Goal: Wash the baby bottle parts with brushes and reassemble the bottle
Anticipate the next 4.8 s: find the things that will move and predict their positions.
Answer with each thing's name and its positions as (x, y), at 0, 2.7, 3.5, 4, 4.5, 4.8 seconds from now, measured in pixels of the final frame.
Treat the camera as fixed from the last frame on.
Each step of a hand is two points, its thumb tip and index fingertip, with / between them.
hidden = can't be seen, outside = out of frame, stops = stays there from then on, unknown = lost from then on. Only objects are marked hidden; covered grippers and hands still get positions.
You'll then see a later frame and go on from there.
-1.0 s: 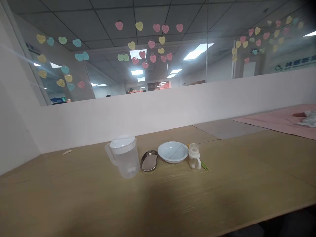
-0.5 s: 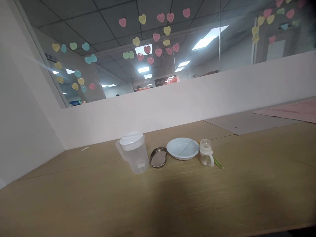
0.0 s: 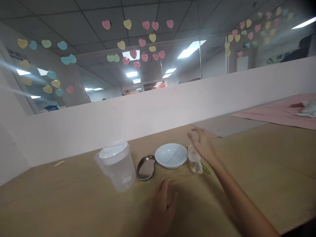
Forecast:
left hand: (175, 195)/(175, 181) (181, 172)/(160, 126) unknown
right hand: (188, 137)/(190, 133) (188, 147)/(188, 147) (189, 148)/(189, 144) (189, 148)/(188, 146) (187, 148)/(190, 141) (191, 147)/(190, 144)

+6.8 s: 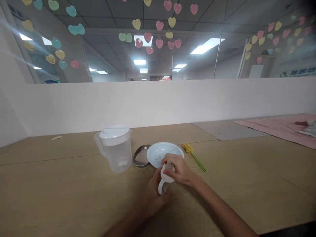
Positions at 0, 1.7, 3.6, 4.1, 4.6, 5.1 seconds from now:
clear bottle cap: (169, 165) (164, 158) stops
white screw collar ring: (167, 172) (166, 170) (175, 146) (170, 151) (168, 152) (173, 157)
clear silicone nipple: hidden (165, 163) (177, 141) (170, 149) (174, 154) (180, 150)
right hand: (163, 168)/(163, 168) (172, 172)/(162, 154) (174, 147)/(175, 142) (168, 155)/(169, 148) (166, 155)/(173, 153) (174, 150)/(179, 160)

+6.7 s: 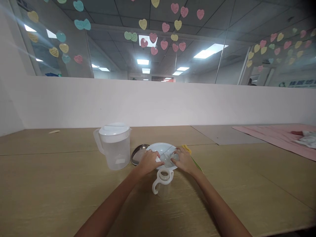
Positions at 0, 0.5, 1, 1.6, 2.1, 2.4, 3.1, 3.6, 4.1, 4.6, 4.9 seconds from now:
translucent lidded pitcher: (116, 147) (116, 147) (116, 147) (116, 147) (119, 145) (121, 144) (126, 139) (130, 138) (132, 139) stops
left hand: (164, 163)/(160, 159) (161, 162)/(159, 163) (149, 136)/(149, 135) (101, 126)/(100, 128) unknown

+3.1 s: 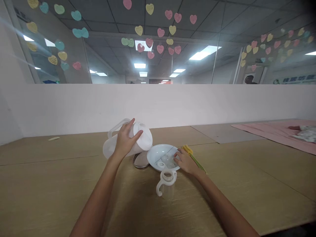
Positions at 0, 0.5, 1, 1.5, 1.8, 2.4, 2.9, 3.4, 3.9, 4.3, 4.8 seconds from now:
translucent lidded pitcher: (128, 142) (132, 140) (134, 141) (134, 142) (134, 141) (134, 142) (133, 141) (133, 150) (142, 156) (140, 154) (140, 154)
left hand: (141, 131)/(135, 119) (147, 135)/(142, 122) (150, 137)/(146, 124) (150, 137)/(145, 124) (150, 137)/(145, 124) (150, 138)/(145, 124) (145, 134)/(139, 122) (133, 125)/(133, 123) (152, 132)/(152, 131) (153, 135)/(154, 131) (155, 137)/(156, 133)

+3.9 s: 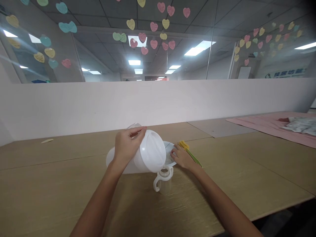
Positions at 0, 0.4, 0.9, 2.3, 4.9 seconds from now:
translucent lidded pitcher: (137, 154) (134, 152) (135, 152) (134, 151) (113, 153)
left hand: (146, 130)/(146, 129) (148, 133)/(148, 129) (149, 134)/(151, 131) (131, 126)/(129, 123) (171, 161)/(163, 164)
right hand: (172, 153)/(172, 155) (171, 153)/(172, 155) (171, 153)/(171, 155) (172, 153)/(172, 155) (191, 151)/(190, 150)

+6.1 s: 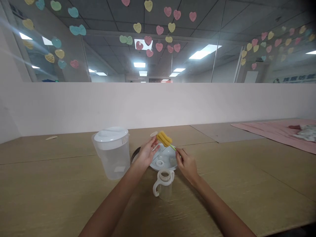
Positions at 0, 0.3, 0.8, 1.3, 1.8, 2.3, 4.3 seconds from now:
clear bottle cap: (155, 138) (154, 139) (150, 137) (145, 135) (155, 141) (152, 138) hidden
yellow sponge brush with green handle: (173, 147) (173, 148) (172, 149) (169, 154) (175, 146) (174, 148) (170, 154)
left hand: (155, 138)/(156, 137) (154, 138)/(155, 137) (152, 136)/(151, 135) (147, 133)/(146, 134) (159, 143)/(156, 142) (153, 137)/(155, 136) (142, 154)/(143, 147)

